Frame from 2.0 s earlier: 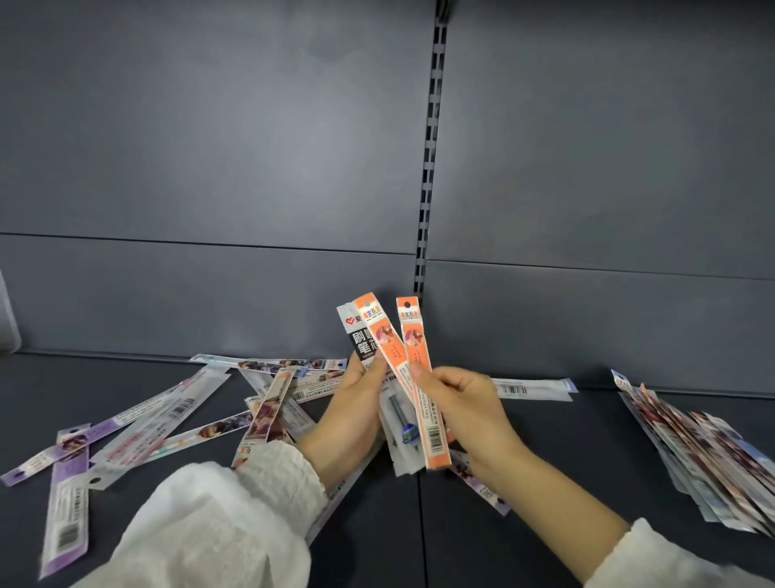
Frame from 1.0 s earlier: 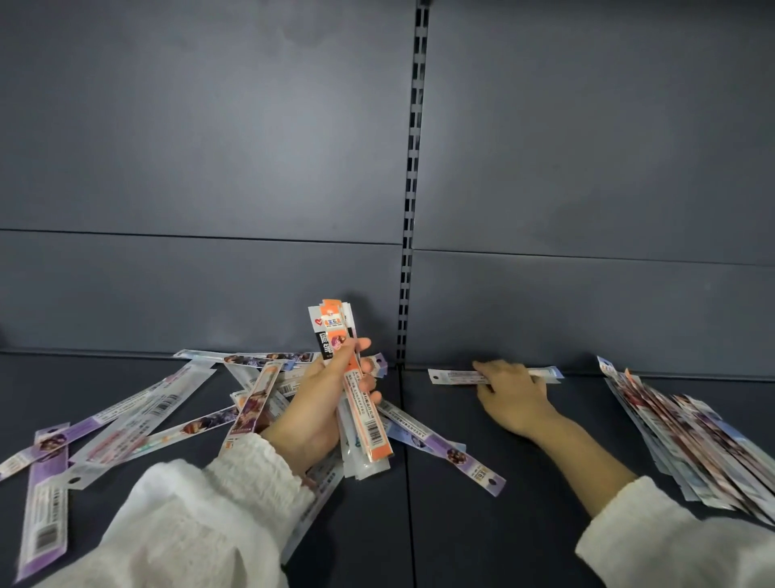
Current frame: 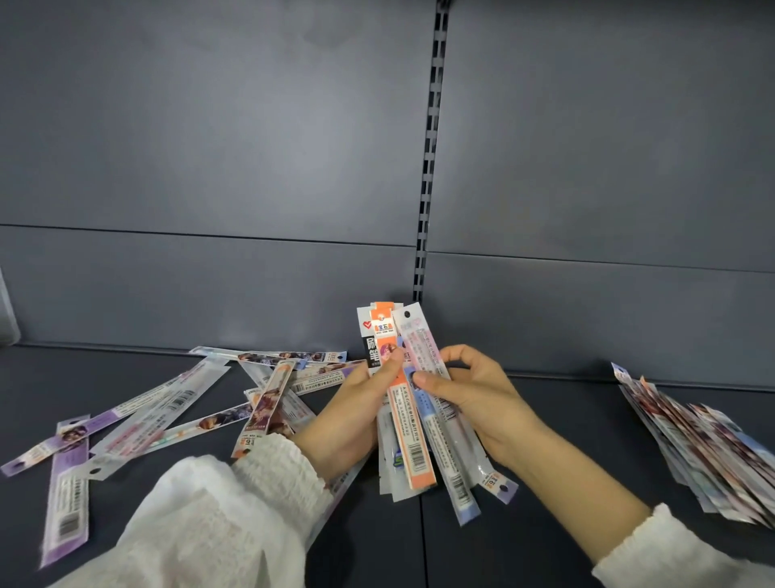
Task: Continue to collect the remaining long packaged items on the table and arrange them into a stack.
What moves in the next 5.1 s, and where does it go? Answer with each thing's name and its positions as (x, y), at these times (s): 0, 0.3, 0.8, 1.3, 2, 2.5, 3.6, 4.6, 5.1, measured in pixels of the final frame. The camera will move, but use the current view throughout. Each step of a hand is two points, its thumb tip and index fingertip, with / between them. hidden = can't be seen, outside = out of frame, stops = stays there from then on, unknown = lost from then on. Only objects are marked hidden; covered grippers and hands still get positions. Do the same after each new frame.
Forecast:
bundle of pen refill packets, orange and white: (397, 400) (387, 395) (399, 394) (336, 369) (330, 382) (348, 416) (378, 427) (134, 361) (125, 378)
clear and blue refill packet pair: (438, 406) (432, 401) (413, 391) (337, 370) (333, 382) (348, 416) hidden hidden hidden
purple and blue refill packet pair: (487, 478) (487, 478) (487, 478) (446, 445) (452, 384) (421, 382) (419, 395) (53, 333) (53, 356)
left hand: (407, 351)/(428, 354) (397, 346)/(411, 345) (409, 347)/(425, 340) (343, 316)/(358, 320) (344, 326)/(357, 343) (377, 354)/(409, 382) (424, 392)/(439, 402) (170, 287)/(210, 304) (145, 312)/(162, 326)
right hand: (411, 378)/(421, 365) (409, 375)/(414, 367) (401, 380)/(415, 377) (432, 428)/(440, 411) (446, 393)/(444, 377) (424, 402)/(435, 396) (423, 368)/(413, 370) (298, 336)/(292, 329) (253, 402)/(292, 385)

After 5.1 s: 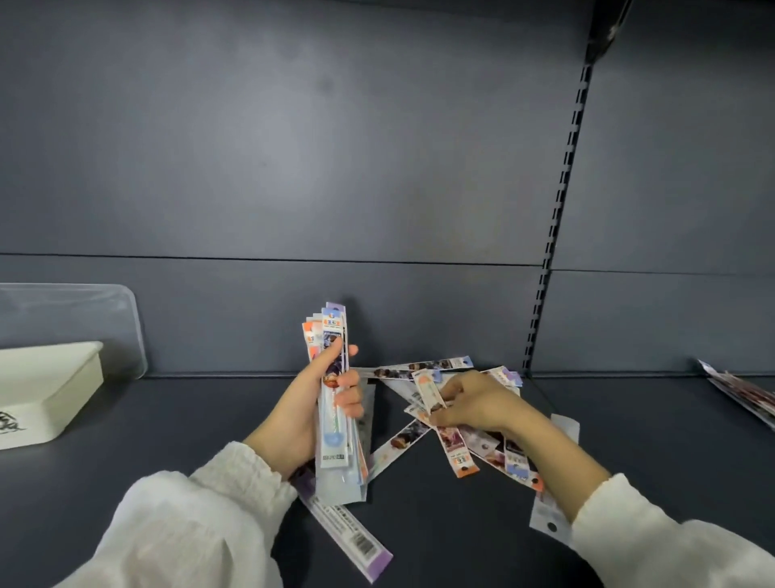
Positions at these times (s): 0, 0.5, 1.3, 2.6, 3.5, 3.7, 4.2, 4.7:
bundle of pen refill packets, orange and white: (337, 404) (342, 414) (356, 416) (367, 425) (348, 428) (350, 430) (357, 433) (351, 430)
purple and blue refill packet pair: (334, 388) (342, 399) (357, 402) (368, 418) (354, 419) (354, 420) (361, 422) (353, 420)
orange illustrated refill packet: (446, 424) (450, 371) (405, 410) hidden (370, 376) (372, 378) (379, 400) (371, 398)
clear refill packet with red label: (475, 439) (444, 375) (413, 410) (426, 359) (342, 381) hidden hidden hidden
orange illustrated refill packet: (490, 455) (490, 455) (490, 455) (490, 455) (473, 445) (457, 389) (424, 495) (424, 491)
blue illustrated refill packet: (418, 366) (392, 337) (280, 406) stops
left hand: (346, 340)/(359, 352) (360, 356)/(373, 372) (365, 361)/(389, 361) (379, 370)/(396, 368) (376, 367)/(381, 376) (375, 365)/(380, 378) (375, 373)/(395, 391) (364, 370)/(385, 388)
right hand: (429, 418)/(445, 400) (438, 369)/(438, 374) (387, 408)/(391, 386) (426, 346)/(417, 342) (448, 441)/(447, 427) (441, 384)/(439, 376) (404, 377)/(399, 356) (419, 449)/(432, 434)

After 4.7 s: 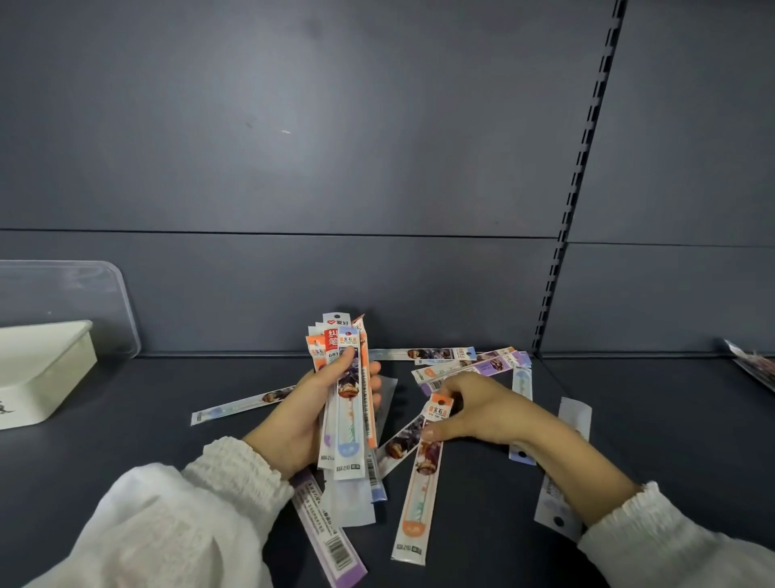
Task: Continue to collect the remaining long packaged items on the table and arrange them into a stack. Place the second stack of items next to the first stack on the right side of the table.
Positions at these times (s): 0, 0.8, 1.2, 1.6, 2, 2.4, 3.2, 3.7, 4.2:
bundle of pen refill packets, orange and white: (346, 415) (342, 413) (331, 404) (370, 435) (408, 341) (420, 362) (647, 377) outside outside
purple and blue refill packet pair: (349, 404) (342, 404) (336, 391) hidden hidden hidden hidden hidden hidden
orange illustrated refill packet: (423, 479) (461, 377) (416, 379) (391, 390) (411, 391) (434, 391) (679, 387) outside outside
blue illustrated refill packet: (398, 446) (451, 374) (414, 385) (378, 399) hidden hidden hidden hidden hidden
left hand: (360, 352)/(383, 371) (370, 350)/(389, 348) (358, 334)/(367, 357) (407, 353)/(427, 371) (453, 352)/(441, 303) (454, 410)/(451, 395) (681, 370)/(616, 325) outside (754, 378)/(743, 372)
right hand: (419, 434)/(433, 418) (454, 314)/(446, 300) (409, 310)/(403, 299) (385, 322)/(389, 305) (423, 218)/(402, 187) (415, 261)/(396, 260) (615, 322)/(597, 320) (741, 351)/(739, 343) (759, 359)/(734, 350)

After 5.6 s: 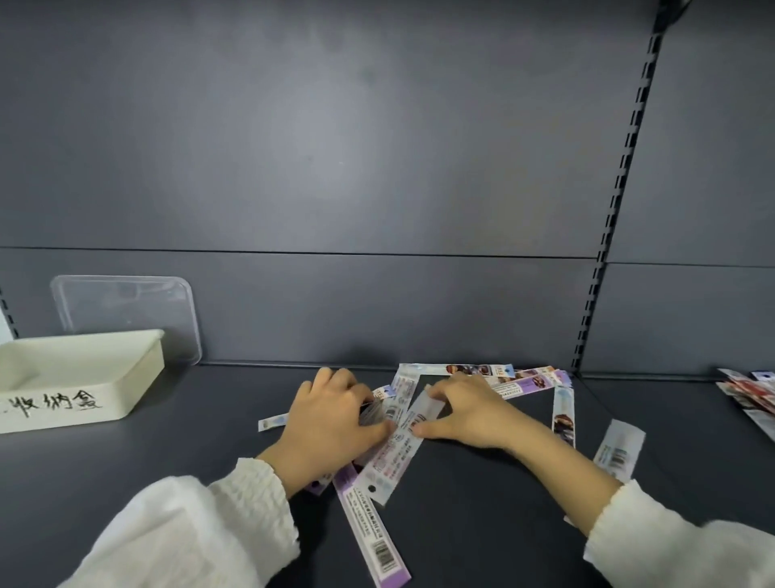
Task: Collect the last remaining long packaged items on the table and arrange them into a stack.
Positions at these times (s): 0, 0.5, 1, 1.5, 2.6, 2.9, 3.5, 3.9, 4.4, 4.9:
bundle of pen refill packets, clear and purple: (402, 445) (449, 456) (415, 391) (345, 374) (375, 396) (326, 362) (300, 350) (341, 370) (344, 374) (345, 379)
clear refill packet with red label: (390, 410) (386, 428) (373, 439) (450, 438) (400, 385) (329, 356) (296, 348) (336, 367) stops
purple refill packet: (347, 434) (347, 434) (347, 434) (347, 434) (347, 434) (347, 434) (382, 401) (386, 355) (342, 378) (339, 383)
blue illustrated refill packet: (281, 419) hidden hidden hidden hidden hidden hidden (397, 356) (365, 382) (371, 393)
left hand: (397, 418)/(377, 393) (393, 414)/(383, 393) (405, 397)/(408, 384) (343, 355)/(353, 366) (391, 370)/(410, 371) (340, 351)/(346, 341) (306, 335)/(311, 329) (344, 354)/(359, 340) (350, 355)/(365, 340) (351, 363)/(367, 353)
right hand: (408, 428)/(428, 400) (416, 433)/(417, 367) (399, 364)/(414, 345) (398, 409)/(417, 406) (412, 358)/(409, 359) (392, 374)/(378, 363) (411, 404)/(402, 403) (398, 381)/(395, 370) (368, 389)/(364, 392) (380, 397)/(357, 372)

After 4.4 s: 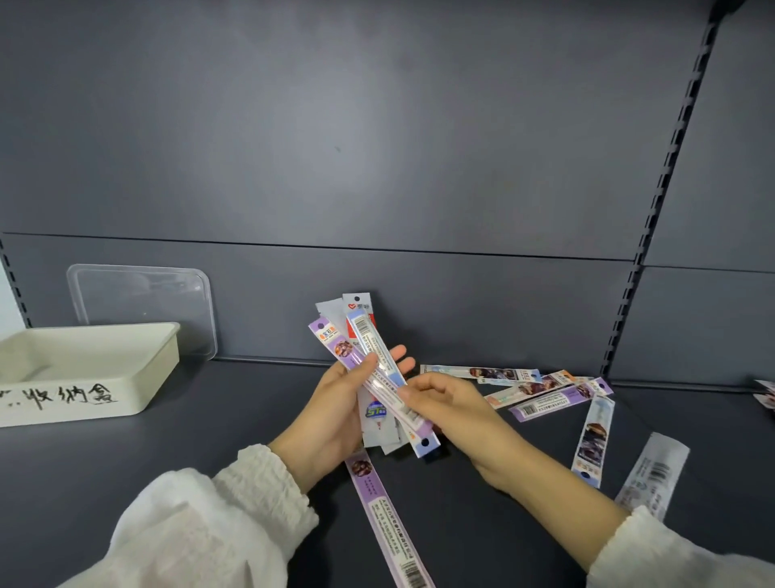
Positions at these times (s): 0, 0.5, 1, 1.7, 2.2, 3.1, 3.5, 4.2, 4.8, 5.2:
bundle of pen refill packets, clear and purple: (366, 373) (367, 380) (354, 374) (343, 362) (350, 368) (517, 398) (538, 388) (538, 396) (540, 393) (578, 406)
purple refill packet: (372, 378) (368, 383) (353, 378) (334, 370) (339, 377) (517, 407) hidden hidden hidden hidden
blue illustrated refill packet: (392, 383) (399, 395) (455, 338) (349, 346) (361, 356) (522, 374) hidden hidden hidden hidden
purple refill packet: (387, 521) (387, 521) (387, 521) (387, 521) (451, 444) (572, 401) (602, 393) (600, 393) (609, 390) hidden
clear refill packet with barcode: (650, 479) (650, 479) (650, 479) (650, 479) (650, 479) (650, 479) (638, 479) (609, 444) (638, 391) (608, 418)
blue illustrated refill packet: (593, 441) (593, 441) (593, 441) (593, 441) (593, 441) (593, 441) (600, 444) (602, 438) (617, 375) (610, 416)
left hand: (377, 355)/(391, 339) (378, 363)/(393, 353) (368, 362)/(379, 350) (351, 326)/(356, 340) (365, 339)/(378, 339) (525, 366)/(539, 374) (552, 344)/(546, 371) (553, 357)/(546, 378) (563, 365)/(556, 374) (591, 367)/(590, 370)
right hand: (396, 390)/(391, 394) (410, 400)/(387, 372) (451, 339)/(444, 334) (384, 412)/(410, 394) (429, 442)/(435, 437) (615, 394)/(600, 392) (657, 480)/(604, 402) (629, 444)/(612, 422) (630, 382)/(627, 396) (601, 404)/(598, 412)

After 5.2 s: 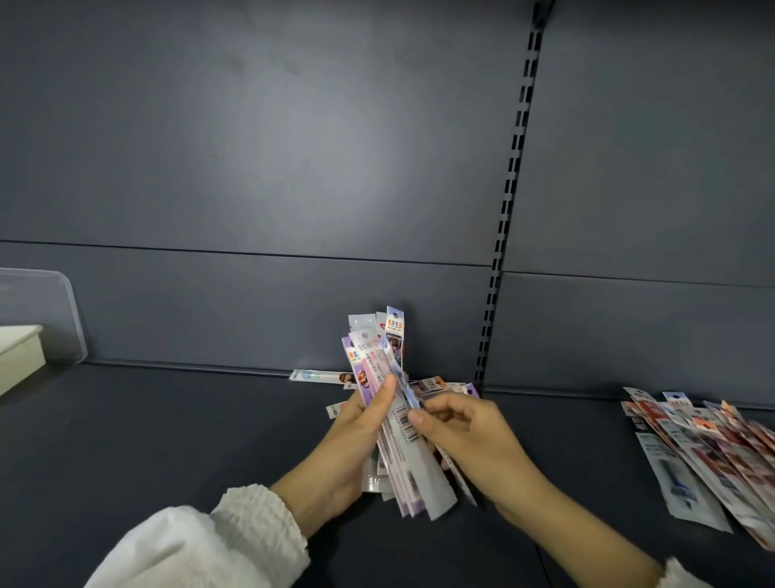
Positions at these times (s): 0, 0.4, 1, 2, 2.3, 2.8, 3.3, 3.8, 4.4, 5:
bundle of pen refill packets, clear and purple: (390, 415) (376, 417) (387, 425) (308, 390) (341, 413) (320, 402) (358, 442) (378, 429) (383, 441) (334, 406)
clear refill packet with barcode: (406, 427) (388, 425) (387, 437) hidden hidden hidden hidden hidden hidden hidden
blue illustrated refill packet: (424, 424) (432, 414) (397, 426) (318, 393) (348, 414) (327, 408) (362, 434) (382, 426) hidden hidden
purple refill packet: hidden hidden hidden (420, 425) (400, 430) (415, 418) (392, 433) (412, 406) (384, 404) (333, 387)
orange illustrated refill packet: hidden hidden hidden (382, 428) (391, 428) (409, 428) (393, 441) (419, 411) (392, 416) (345, 384)
pale blue illustrated refill packet: (349, 379) (349, 379) (349, 379) (349, 379) (349, 379) (349, 379) hidden hidden hidden (416, 387)
left hand: (399, 375)/(417, 378) (378, 372)/(400, 390) (393, 376)/(407, 389) (314, 347)/(323, 355) (350, 365)/(358, 379) (350, 371)/(346, 385) (396, 422)/(402, 412) (406, 413)/(411, 392) (396, 377)/(421, 396) (351, 362)/(353, 368)
right hand: (407, 413)/(405, 420) (422, 399)/(406, 404) (408, 418)/(392, 414) (437, 425)/(422, 401) (415, 431)/(405, 413) (432, 427)/(430, 417) (415, 425)/(407, 389) (411, 379)/(408, 382) (393, 385)/(393, 380) (452, 391)/(448, 379)

